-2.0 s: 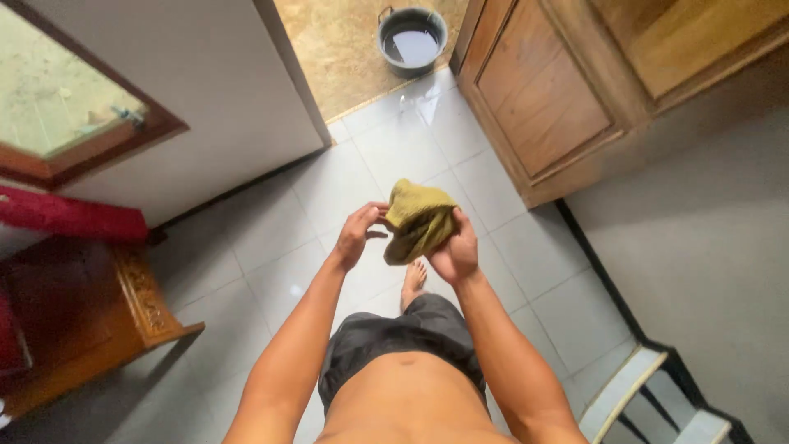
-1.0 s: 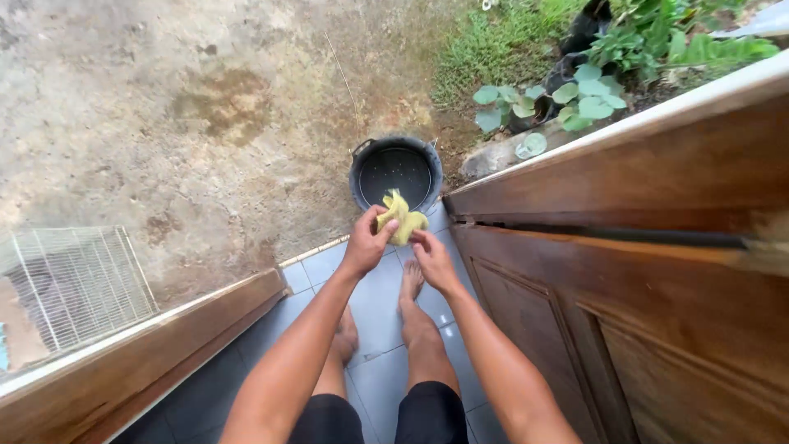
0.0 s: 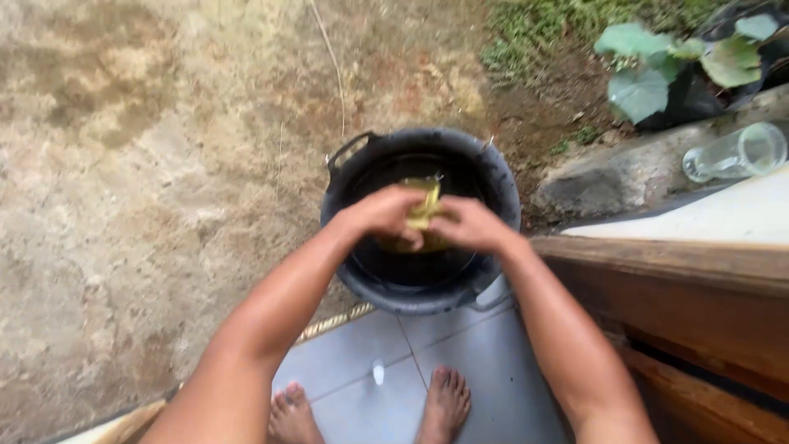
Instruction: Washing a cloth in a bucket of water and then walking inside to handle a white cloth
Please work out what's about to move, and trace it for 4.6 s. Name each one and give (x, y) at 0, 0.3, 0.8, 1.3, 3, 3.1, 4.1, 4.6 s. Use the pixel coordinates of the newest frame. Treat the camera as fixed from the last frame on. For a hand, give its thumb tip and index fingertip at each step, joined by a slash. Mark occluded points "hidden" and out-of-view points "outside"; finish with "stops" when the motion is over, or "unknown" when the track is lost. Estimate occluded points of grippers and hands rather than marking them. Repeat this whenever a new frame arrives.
yellow-green cloth: (422, 215) (420, 210) (427, 227) (436, 199) hidden hidden (394, 225) (401, 211)
left hand: (417, 248)/(427, 210) (407, 223)/(404, 224) (415, 233)/(408, 223) (411, 204)/(412, 179) (380, 225)/(382, 222) (382, 223)/(384, 218) (386, 238)/(399, 212) (380, 205)/(384, 206)
right hand: (424, 223)/(429, 214) (416, 242)/(414, 228) (441, 230)/(447, 239) (457, 210)/(470, 192) (396, 227)/(394, 224) (389, 222)/(386, 223) (396, 239)/(401, 208) (417, 217)/(416, 218)

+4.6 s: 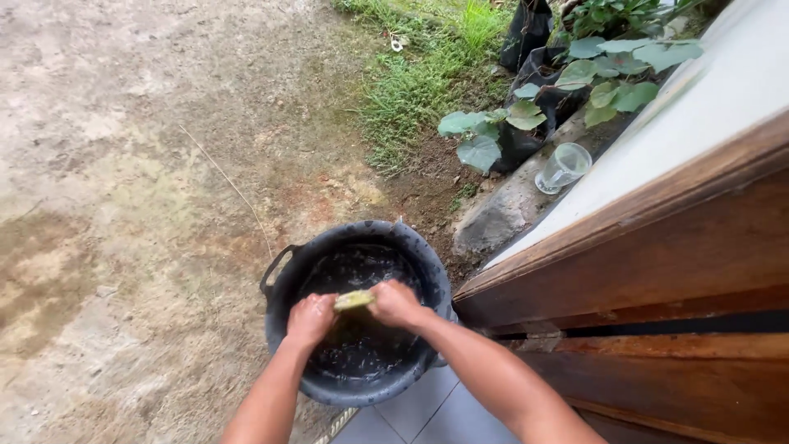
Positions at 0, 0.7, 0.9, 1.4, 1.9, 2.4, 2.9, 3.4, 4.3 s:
yellow-green cloth: (354, 303) (359, 305) (358, 295) (359, 313) (362, 299) (360, 314) (368, 303) (368, 281) (365, 315)
left hand: (333, 305)/(337, 305) (336, 316)/(335, 302) (345, 321)/(344, 314) (341, 311)/(337, 315) (329, 304)/(328, 299) (348, 316)/(348, 313) (354, 311)/(347, 302) (332, 302)/(329, 285) (352, 327)/(351, 307)
right hand: (370, 303)/(370, 304) (379, 313)/(372, 290) (362, 319)/(365, 313) (374, 307)/(382, 307) (399, 308)/(400, 299) (375, 324)/(380, 315) (386, 289)/(386, 292) (403, 280)/(395, 263) (372, 332)/(373, 326)

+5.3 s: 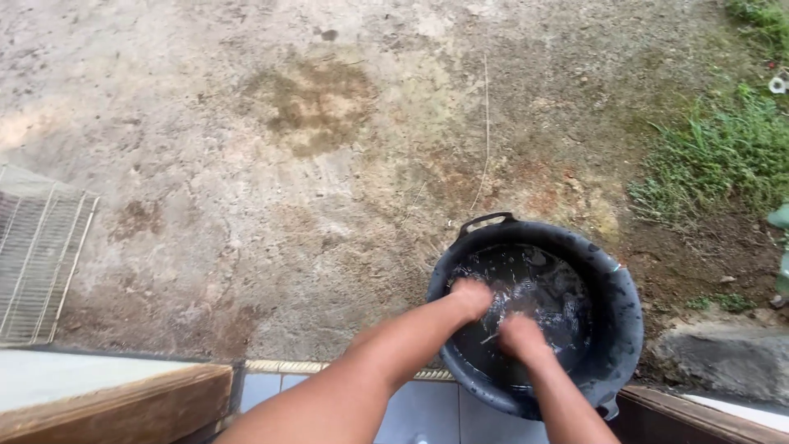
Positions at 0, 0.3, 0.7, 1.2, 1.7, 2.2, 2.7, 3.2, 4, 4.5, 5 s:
yellow-green cloth: (493, 309) (492, 307) (531, 305) (501, 303) (513, 297) (526, 290) (518, 302) (511, 313) (496, 325) (520, 323) (535, 294)
left hand: (482, 297)/(480, 299) (479, 292)/(478, 296) (501, 306)/(502, 289) (486, 299)/(502, 288) (486, 290)/(491, 290) (477, 286)/(497, 263) (479, 316)/(480, 314) (481, 297)/(475, 294) (485, 298)/(492, 293) (477, 296)/(490, 292) (487, 265)/(500, 249)
right hand: (496, 327)/(506, 321) (502, 323)/(507, 321) (556, 291)/(546, 306) (510, 325)/(508, 309) (500, 315)/(501, 320) (562, 301)/(565, 306) (491, 342)/(494, 347) (538, 319)/(539, 325) (511, 325)/(516, 311) (547, 332)/(540, 326) (599, 333)/(587, 319)

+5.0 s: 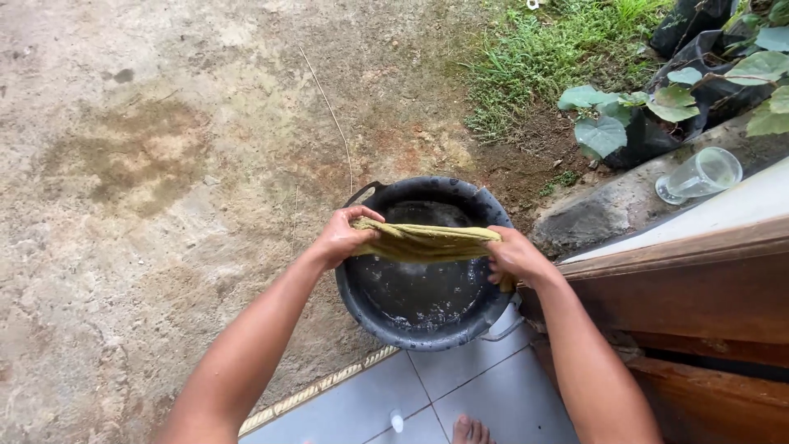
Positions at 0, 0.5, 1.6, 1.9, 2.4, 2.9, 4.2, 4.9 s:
yellow-green cloth: (428, 242) (425, 256) (430, 264) (418, 276) (424, 274) (430, 258) (428, 247) (461, 270)
left hand: (379, 236)/(384, 218) (394, 260)/(402, 250) (388, 261)/(394, 249) (406, 272)/(413, 262) (409, 275)/(407, 276) (391, 266)/(396, 243) (421, 246)/(412, 248) (404, 276)/(402, 281)
right hand: (487, 249)/(475, 242) (440, 265)/(439, 258) (465, 261)/(466, 253) (434, 275)/(430, 264) (446, 269)/(448, 276) (462, 277)/(459, 251) (443, 250)/(440, 254) (427, 284)/(430, 283)

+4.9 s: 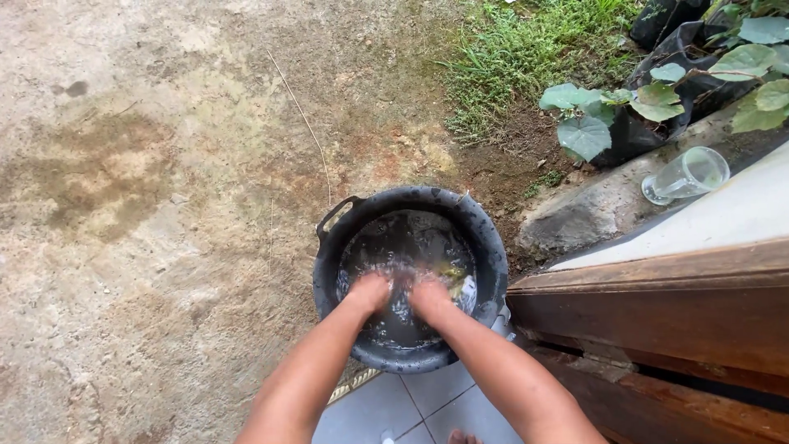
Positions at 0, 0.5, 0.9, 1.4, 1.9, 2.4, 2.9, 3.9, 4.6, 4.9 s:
yellow-green cloth: (449, 276) (402, 269) (416, 257) (407, 270) (416, 264) (411, 245) (422, 243) (413, 255) (425, 242) (412, 251)
left hand: (390, 287)/(388, 290) (384, 269)/(391, 262) (366, 252)/(374, 232) (401, 270)/(396, 259) (416, 259)/(414, 253) (412, 246)/(407, 246) (423, 248)/(433, 256) (404, 256)/(410, 270) (430, 255)/(438, 273) (404, 268)/(399, 253)
right hand: (415, 292)/(418, 291) (421, 276)/(417, 271) (460, 256)/(456, 249) (408, 291)/(418, 270) (422, 265)/(413, 252) (411, 250)/(402, 237) (409, 251)/(403, 257) (407, 255)/(402, 261) (429, 237)/(417, 241) (417, 270)/(423, 253)

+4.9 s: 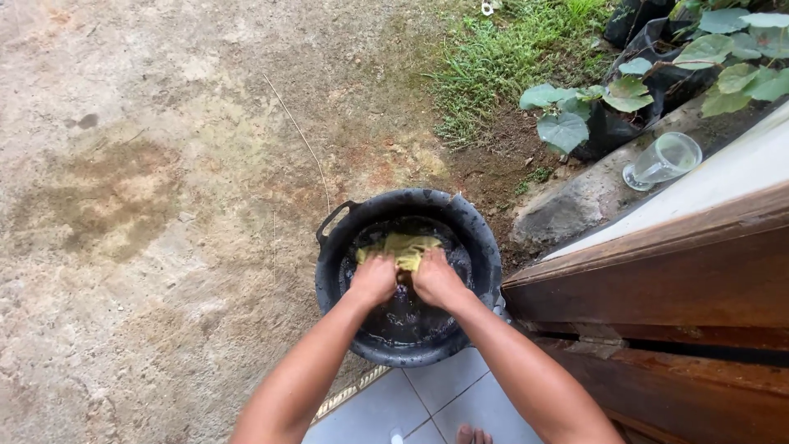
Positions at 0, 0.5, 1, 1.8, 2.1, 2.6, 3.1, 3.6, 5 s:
yellow-green cloth: (404, 250) (402, 261) (397, 236) (410, 273) (396, 270) (402, 258) (403, 246) hidden (396, 254)
left hand: (398, 268)/(393, 254) (398, 273)/(400, 280) (422, 255)/(431, 266) (369, 279)/(371, 277) (380, 288)/(381, 288) (392, 266)/(389, 251) (396, 258)/(390, 234) (390, 277)/(387, 260) (384, 292)/(389, 279)
right hand: (410, 268)/(415, 252) (399, 278)/(396, 275) (405, 250)/(398, 254) (433, 264)/(438, 260) (399, 281)/(408, 264) (401, 264)/(398, 256) (421, 247)/(416, 234) (407, 276)/(399, 265) (407, 296)/(410, 289)

